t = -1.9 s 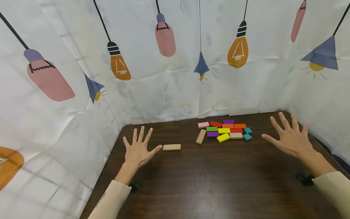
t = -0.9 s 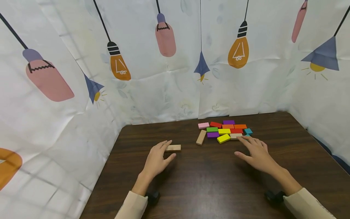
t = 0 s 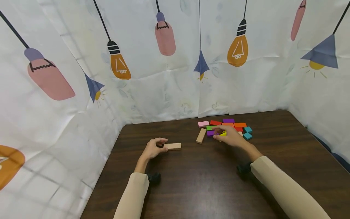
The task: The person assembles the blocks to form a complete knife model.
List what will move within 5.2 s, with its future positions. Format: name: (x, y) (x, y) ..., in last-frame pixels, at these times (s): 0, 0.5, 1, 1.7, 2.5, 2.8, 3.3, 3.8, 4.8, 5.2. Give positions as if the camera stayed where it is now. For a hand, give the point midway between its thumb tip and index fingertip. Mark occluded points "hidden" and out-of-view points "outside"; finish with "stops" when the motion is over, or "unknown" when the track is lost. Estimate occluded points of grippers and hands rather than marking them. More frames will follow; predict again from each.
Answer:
long plain wooden block: (201, 136) (201, 136) (201, 136) (198, 138) (198, 137) (199, 140) (200, 145) (198, 147) (193, 148) (192, 148)
right hand: (208, 134) (201, 130) (198, 131) (197, 136) (199, 137) (201, 142) (202, 147) (200, 149) (195, 150) (193, 149)

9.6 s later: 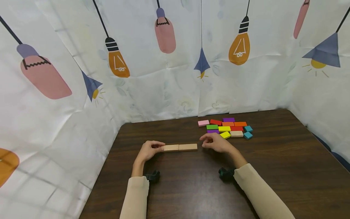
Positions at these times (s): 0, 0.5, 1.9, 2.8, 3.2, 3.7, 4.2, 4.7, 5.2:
yellow block: (225, 136) (225, 136) (224, 140) (219, 141) (213, 145) (209, 146) (207, 146) (204, 147) (203, 147)
right hand: (197, 144) (217, 133) (223, 140) (217, 143) (212, 147) (209, 148) (208, 148) (204, 148) (203, 148)

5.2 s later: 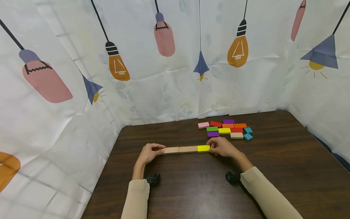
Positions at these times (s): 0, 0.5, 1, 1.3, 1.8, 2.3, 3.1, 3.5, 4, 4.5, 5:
short plain wooden block: (237, 136) (237, 136) (237, 136) (237, 136) (237, 136) (237, 136) (236, 135) (234, 136) (229, 139) (222, 143) (218, 147)
right hand: (203, 150) (203, 149) (203, 150) (205, 149) (219, 138) (233, 132) (236, 135) (234, 138) (229, 141) (222, 144) (218, 149)

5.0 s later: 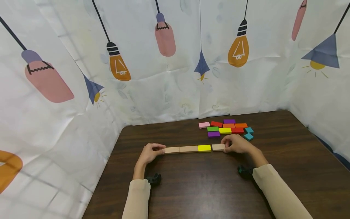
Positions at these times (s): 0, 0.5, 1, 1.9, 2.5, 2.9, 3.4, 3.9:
right hand: (219, 149) (217, 150) (217, 150) (217, 149) (219, 142) (218, 139) (214, 136) (213, 138)

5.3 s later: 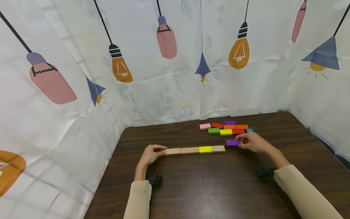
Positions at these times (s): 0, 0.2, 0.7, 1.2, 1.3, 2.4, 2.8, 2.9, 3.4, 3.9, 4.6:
right hand: (234, 144) (237, 147) (237, 150) (234, 150) (234, 150) (232, 149) (232, 149) (233, 148) (241, 134) stops

